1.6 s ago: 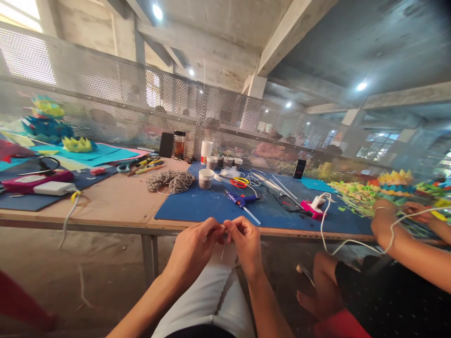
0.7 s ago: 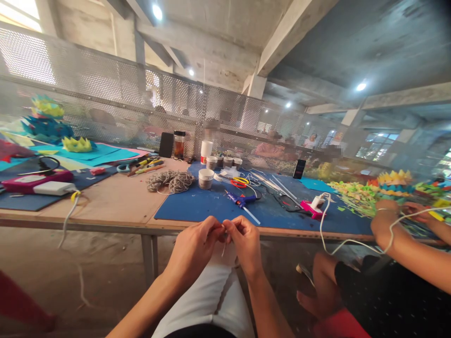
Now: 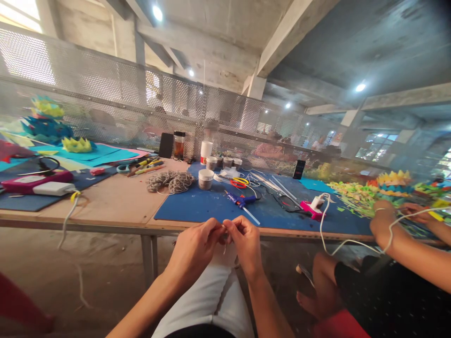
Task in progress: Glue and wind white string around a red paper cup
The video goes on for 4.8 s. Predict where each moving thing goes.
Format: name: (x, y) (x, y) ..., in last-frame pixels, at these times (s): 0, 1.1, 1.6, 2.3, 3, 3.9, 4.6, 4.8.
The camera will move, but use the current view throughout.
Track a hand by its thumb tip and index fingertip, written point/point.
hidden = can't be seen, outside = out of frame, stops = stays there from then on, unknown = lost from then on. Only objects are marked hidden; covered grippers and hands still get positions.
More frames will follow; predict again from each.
thin twine-wrapped stick: (226, 243) (227, 241) (227, 242) (228, 242) (225, 234) stops

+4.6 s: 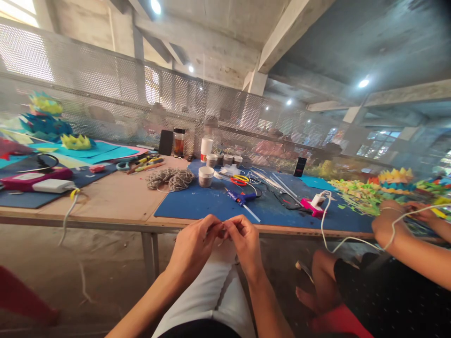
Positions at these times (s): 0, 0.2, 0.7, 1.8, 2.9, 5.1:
left hand: (220, 225)/(221, 232) (221, 226)/(220, 228) (220, 227)/(220, 229) (219, 227)/(220, 233) (220, 226)/(219, 231) (227, 263)/(232, 241)

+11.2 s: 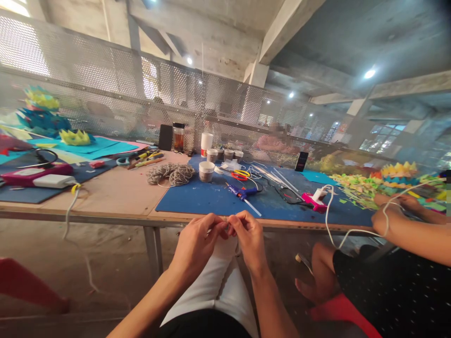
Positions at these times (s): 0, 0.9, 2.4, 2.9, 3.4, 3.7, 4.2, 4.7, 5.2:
thin twine-wrapped stick: (225, 219) (227, 222) (228, 224) (228, 229) (225, 242) (226, 242) (225, 242) (226, 243) (225, 246)
left hand: (225, 223)/(225, 235) (223, 224)/(223, 232) (223, 231)/(223, 231) (226, 233)/(227, 238) (227, 235)/(227, 240) (228, 238)/(228, 241) (230, 239)/(230, 246) (229, 243)/(230, 245) (234, 238)/(232, 246)
right hand: (232, 216)/(230, 226) (235, 216)/(232, 223) (239, 212)/(238, 222) (238, 212)/(238, 223) (238, 212)/(239, 223) (237, 211)/(238, 222) (237, 211)/(239, 223) (237, 213)/(239, 225) (237, 215)/(236, 222)

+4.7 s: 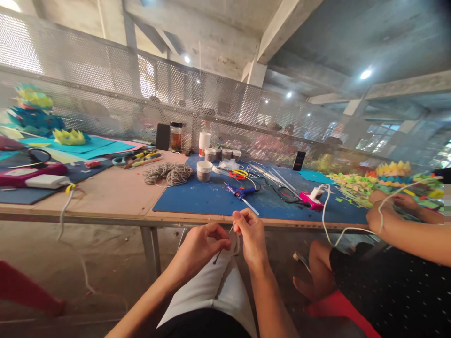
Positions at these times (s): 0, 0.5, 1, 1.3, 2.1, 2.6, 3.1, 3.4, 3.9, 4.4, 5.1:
thin twine-wrapped stick: (224, 242) (223, 246) (223, 245) (223, 245) (224, 244) (230, 243) (231, 250) (226, 245) (226, 241) (222, 240) (226, 223)
left hand: (227, 242)/(228, 244) (231, 237)/(230, 245) (231, 239)/(229, 245) (234, 241)/(231, 244) (232, 237)/(229, 244) (227, 227)/(231, 222) (227, 228)/(228, 229) (221, 221)/(222, 224) (223, 224)/(225, 222) (224, 222)/(225, 226) (232, 229)/(231, 232)
right hand: (235, 212)/(237, 224) (234, 214)/(234, 222) (235, 215)/(236, 223) (235, 216)/(236, 225) (234, 216)/(235, 224) (229, 222)/(231, 233) (227, 226)/(231, 237) (223, 229)/(222, 238) (224, 225)/(220, 232) (223, 224)/(217, 229) (233, 218)/(232, 224)

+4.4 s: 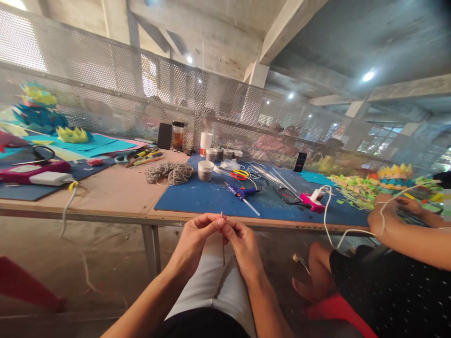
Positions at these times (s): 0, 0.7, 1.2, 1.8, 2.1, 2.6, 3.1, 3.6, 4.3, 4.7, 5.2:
thin twine-wrapped stick: (223, 239) (227, 223) (230, 225) (230, 220) (230, 218) (226, 219) (209, 205) (235, 202) (216, 191) (218, 176) (222, 154)
blue hot glue gun: (241, 192) (241, 192) (241, 192) (241, 192) (241, 192) (241, 192) (241, 192) (241, 192) (241, 192) (241, 192) (248, 173)
left hand: (226, 221)/(226, 225) (233, 229)/(232, 232) (231, 230)/(233, 222) (226, 225)/(234, 219) (228, 236)/(233, 232) (231, 226)/(229, 223) (226, 224)/(226, 224) (233, 233)/(231, 229) (216, 215)/(215, 215) (217, 198)/(215, 198) (221, 171)/(219, 171)
right hand: (225, 224)/(218, 228) (234, 218)/(233, 224) (238, 215)/(236, 221) (238, 217)/(236, 222) (243, 214)/(241, 219) (236, 220)/(233, 225) (234, 220)/(231, 222) (233, 214)/(230, 221) (252, 199)/(244, 194) (253, 192)/(243, 186) (256, 185)/(247, 180)

